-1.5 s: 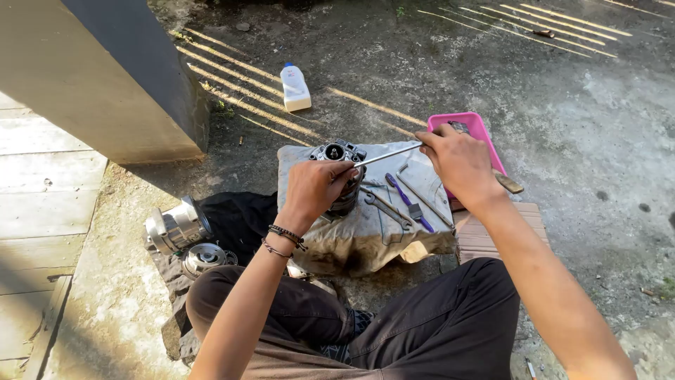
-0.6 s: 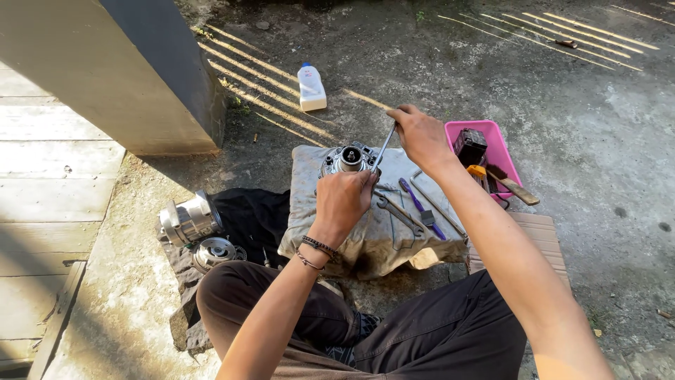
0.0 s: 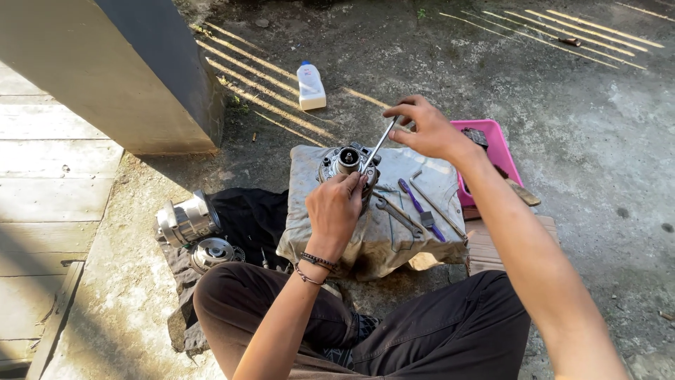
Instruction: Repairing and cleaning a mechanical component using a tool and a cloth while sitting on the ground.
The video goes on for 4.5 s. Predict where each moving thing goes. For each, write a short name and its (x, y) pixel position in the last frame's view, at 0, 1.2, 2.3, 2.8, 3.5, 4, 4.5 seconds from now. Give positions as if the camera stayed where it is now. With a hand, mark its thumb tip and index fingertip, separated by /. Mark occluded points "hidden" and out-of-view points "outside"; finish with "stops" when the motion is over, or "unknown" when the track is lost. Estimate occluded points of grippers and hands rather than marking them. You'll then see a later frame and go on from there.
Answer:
silver L-shaped hex key: (380, 144) (346, 234) (388, 150) (410, 186) (352, 232) (352, 234) (404, 170)
left hand: (363, 175)/(362, 180) (363, 189)/(371, 186) (370, 183)/(367, 188) (367, 187)/(365, 192) (362, 190)/(370, 183) (356, 178)/(365, 176) (366, 185)/(370, 182)
right hand: (392, 136)/(386, 115) (324, 261)/(315, 280) (404, 129)/(404, 126) (448, 201)/(450, 202) (330, 266)/(329, 272) (333, 272)/(330, 286) (443, 166)/(437, 161)

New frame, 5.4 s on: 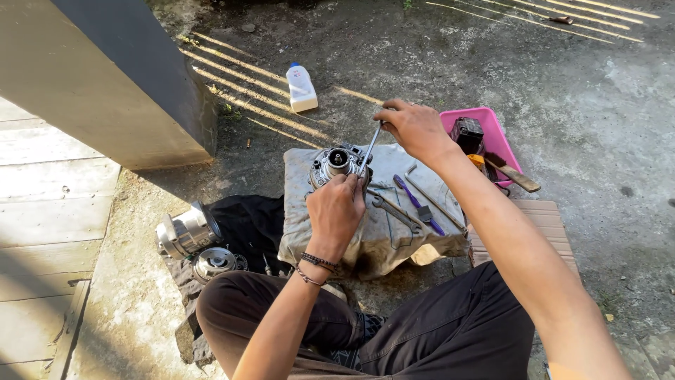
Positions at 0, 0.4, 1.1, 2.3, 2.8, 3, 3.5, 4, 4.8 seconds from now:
silver L-shaped hex key: (371, 147) (371, 150) (387, 159) (431, 180) (438, 188) stops
stained grey cloth: (376, 230) (376, 230) (376, 230) (376, 230) (376, 230) (376, 230) (376, 230) (376, 230) (388, 191)
left hand: (358, 180)/(356, 188) (355, 182)/(356, 188) (353, 206)/(312, 139) (358, 206)/(314, 157) (368, 215)/(308, 172) (329, 223)/(313, 198) (344, 237)/(318, 218) (343, 236)/(317, 214) (301, 193)/(289, 198)
right hand: (384, 127)/(380, 122) (386, 135)/(383, 126) (415, 150)/(411, 150) (445, 201)/(448, 201) (493, 221)/(496, 215) (551, 232)/(552, 228) (480, 209)/(471, 204) (479, 219)/(478, 219) (576, 240)/(567, 246)

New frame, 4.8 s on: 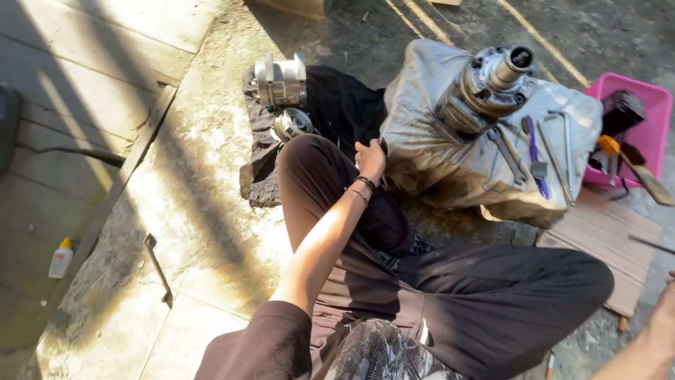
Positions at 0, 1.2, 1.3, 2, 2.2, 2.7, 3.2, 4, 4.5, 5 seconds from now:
long black bolt: (654, 245) (377, 233) (376, 232) (382, 264) (384, 273) (370, 227) (386, 255) (373, 221) (385, 262) (386, 233)
stained grey cloth: (459, 158) (400, 200) (401, 200) (403, 198) (402, 198) (402, 195) (407, 198) stops
left hand: (376, 139)/(359, 142) (386, 257)/(391, 254) (384, 253)/(390, 251) (370, 225)/(380, 219) (369, 223)/(378, 218) (391, 248)/(396, 243) (371, 218)/(377, 221) (400, 248)/(399, 256) (368, 231)/(374, 235) (391, 243)/(388, 252)
right hand: (661, 250)/(647, 254) (398, 259)/(388, 255) (394, 259)/(385, 259) (389, 265)/(384, 279) (382, 282)/(384, 276) (407, 237)/(402, 258) (390, 260)/(386, 272) (406, 243)/(401, 271) (397, 259)/(400, 286) (409, 253)/(401, 277)

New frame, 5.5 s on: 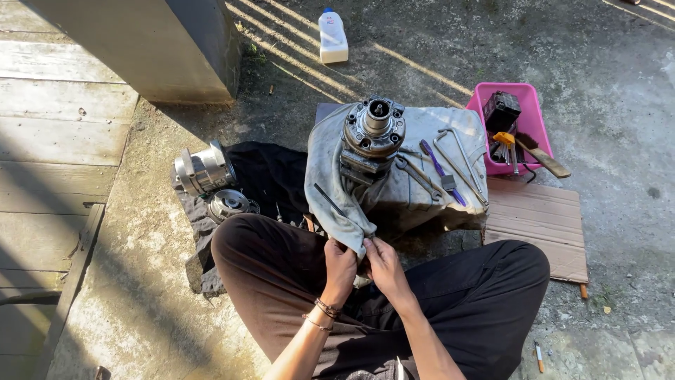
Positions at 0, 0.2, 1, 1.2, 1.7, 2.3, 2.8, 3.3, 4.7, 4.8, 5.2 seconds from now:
long black bolt: (335, 208) (337, 208) (362, 250) (366, 257) (365, 253) (429, 180) (396, 124) (371, 118) (362, 139) stops
stained grey cloth: (367, 192) (366, 193) (367, 190) (366, 192) (367, 193) (358, 195) (355, 192) (352, 191) (371, 186) (371, 187) (389, 180)
left hand: (361, 235)/(358, 246) (363, 243)/(360, 256) (334, 216)/(333, 204) (329, 220)/(326, 205) (332, 218)/(332, 205) (289, 221)/(287, 224) (328, 221)/(312, 204) (326, 160)/(319, 147) (329, 159)/(319, 137) (330, 159)/(319, 137) (370, 168)/(344, 109)
right hand: (367, 237)/(366, 260) (365, 237)/(372, 254) (373, 252)/(370, 269) (377, 253)/(366, 260) (374, 257)/(368, 257) (470, 183)/(458, 195) (423, 102)/(426, 108) (378, 88)/(384, 89) (368, 137)/(365, 132) (368, 137)/(365, 135) (373, 151)/(373, 133)

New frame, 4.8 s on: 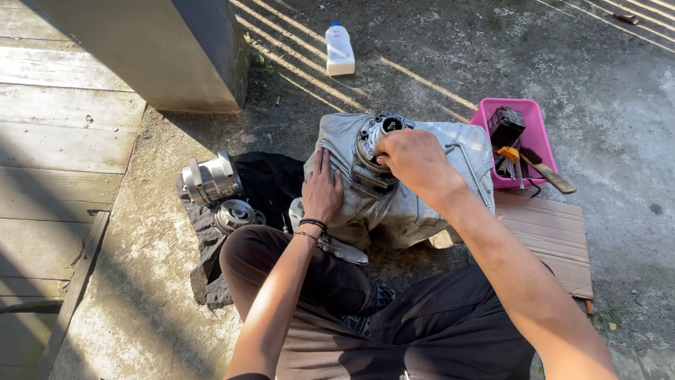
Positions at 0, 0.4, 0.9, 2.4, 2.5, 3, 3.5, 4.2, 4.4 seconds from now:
silver L-shaped hex key: (467, 166) (475, 164) (481, 162) (445, 140) (440, 138) (423, 130) (422, 143) (364, 188) (367, 191)
stained grey cloth: (383, 206) (415, 210) stops
left hand: (337, 173)/(327, 151) (381, 185)/(356, 127) (399, 191)/(367, 118) (397, 169)/(376, 115) (388, 155)/(391, 133) (388, 148)/(395, 140) (387, 147)/(391, 140) (379, 153)/(388, 146) (381, 152)/(391, 146)
right hand: (380, 155)/(377, 153) (386, 170)/(385, 151) (483, 185)/(482, 179) (459, 146)/(454, 145) (456, 140)/(450, 141) (439, 125)/(440, 127) (445, 152)/(440, 152) (341, 190)/(333, 197) (343, 187)/(334, 194)

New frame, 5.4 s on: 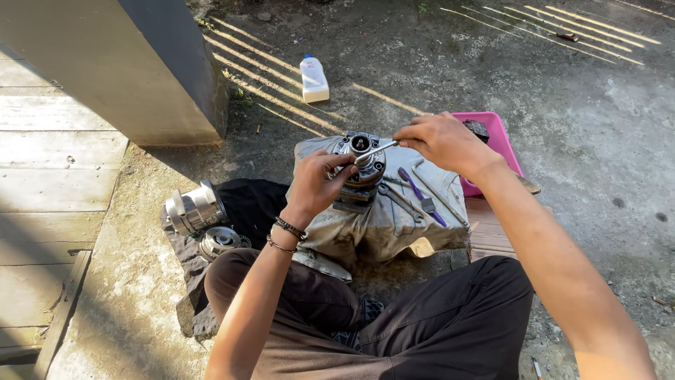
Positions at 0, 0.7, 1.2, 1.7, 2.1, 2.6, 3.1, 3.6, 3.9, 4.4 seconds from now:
silver L-shaped hex key: (379, 149) (387, 183) (326, 201) (398, 157) (385, 165) (384, 156) (381, 150) (380, 187) (347, 200) (377, 185)
left hand: (354, 167)/(354, 160) (355, 168)/(358, 163) (349, 174)/(357, 164) (363, 178)/(360, 158) (360, 176)/(359, 166) (361, 177)/(359, 163) (357, 175)/(359, 165) (356, 175)/(358, 167) (355, 179)/(360, 170) (355, 166)/(359, 162)
right hand: (401, 142)/(396, 141) (404, 196)/(401, 197) (318, 204)/(309, 209) (418, 184)/(413, 176) (408, 168)/(406, 168) (404, 149)/(397, 151) (395, 143)/(398, 149) (393, 200)/(389, 203) (337, 204)/(328, 220) (388, 197)/(383, 219)

